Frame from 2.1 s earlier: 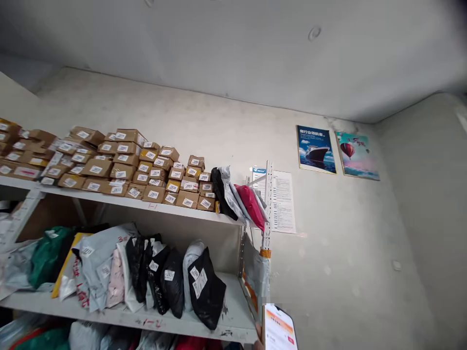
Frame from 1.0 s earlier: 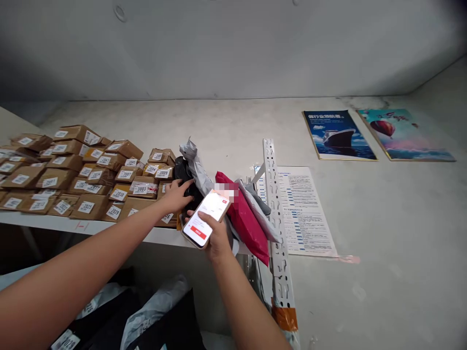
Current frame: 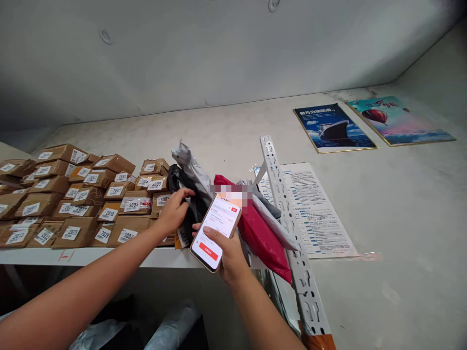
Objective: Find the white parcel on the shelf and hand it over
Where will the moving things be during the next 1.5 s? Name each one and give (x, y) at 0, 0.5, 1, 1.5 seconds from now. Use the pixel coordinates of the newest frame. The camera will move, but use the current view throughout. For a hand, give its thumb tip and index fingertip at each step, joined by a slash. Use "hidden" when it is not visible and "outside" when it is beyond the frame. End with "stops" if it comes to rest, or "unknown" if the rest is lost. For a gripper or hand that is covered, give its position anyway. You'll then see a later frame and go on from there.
smartphone: (217, 231) (215, 230) (220, 225) (224, 221)
left hand: (187, 203)/(192, 196) (197, 208)/(191, 205) (201, 205)/(198, 211) (190, 210)/(190, 210)
right hand: (203, 227)/(208, 215) (196, 231)/(208, 215) (209, 223)/(213, 212) (216, 218)/(217, 208)

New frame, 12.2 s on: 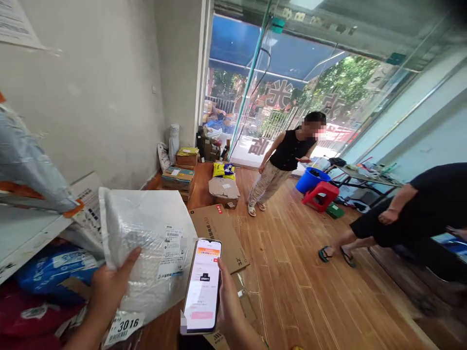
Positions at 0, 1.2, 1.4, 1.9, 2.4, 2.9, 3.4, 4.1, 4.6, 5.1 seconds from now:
smartphone: (204, 285) (254, 231) (250, 227) (245, 217) (245, 208) (241, 207) (239, 207) stops
white bubble mailer parcel: (148, 253) (265, 176) (265, 171) (269, 154) (275, 138) stops
left hand: (139, 251)/(129, 262) (258, 177)/(252, 178) (261, 172)/(255, 173) (263, 171)/(260, 176) (232, 211)/(244, 209) (231, 206)/(240, 203) (228, 207)/(235, 201) (226, 208)/(235, 203) (228, 204)/(237, 200) (228, 204)/(234, 201)
right hand: (220, 257)/(202, 259) (268, 223)/(259, 224) (264, 219)/(257, 221) (255, 210)/(252, 214) (260, 201)/(253, 205) (239, 207)/(245, 205) (235, 208)/(243, 205) (252, 197)/(244, 202) (251, 201)/(243, 203) (248, 200)/(242, 203)

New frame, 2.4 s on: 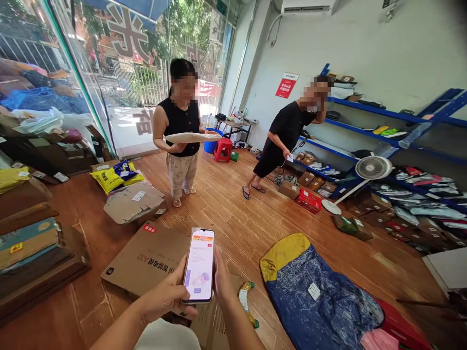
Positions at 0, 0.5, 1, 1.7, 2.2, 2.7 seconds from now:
smartphone: (200, 264) (195, 272) (192, 277) stops
left hand: (187, 298)/(194, 253) (182, 302)/(184, 253) (178, 313)/(176, 259) (175, 321)/(178, 263) (175, 315)/(178, 259) (176, 316)/(176, 262)
right hand: (215, 245)/(204, 246) (195, 284)/(196, 259) (190, 297)/(194, 265) (205, 257)/(193, 260) (210, 268)/(195, 266) (205, 272)/(193, 269)

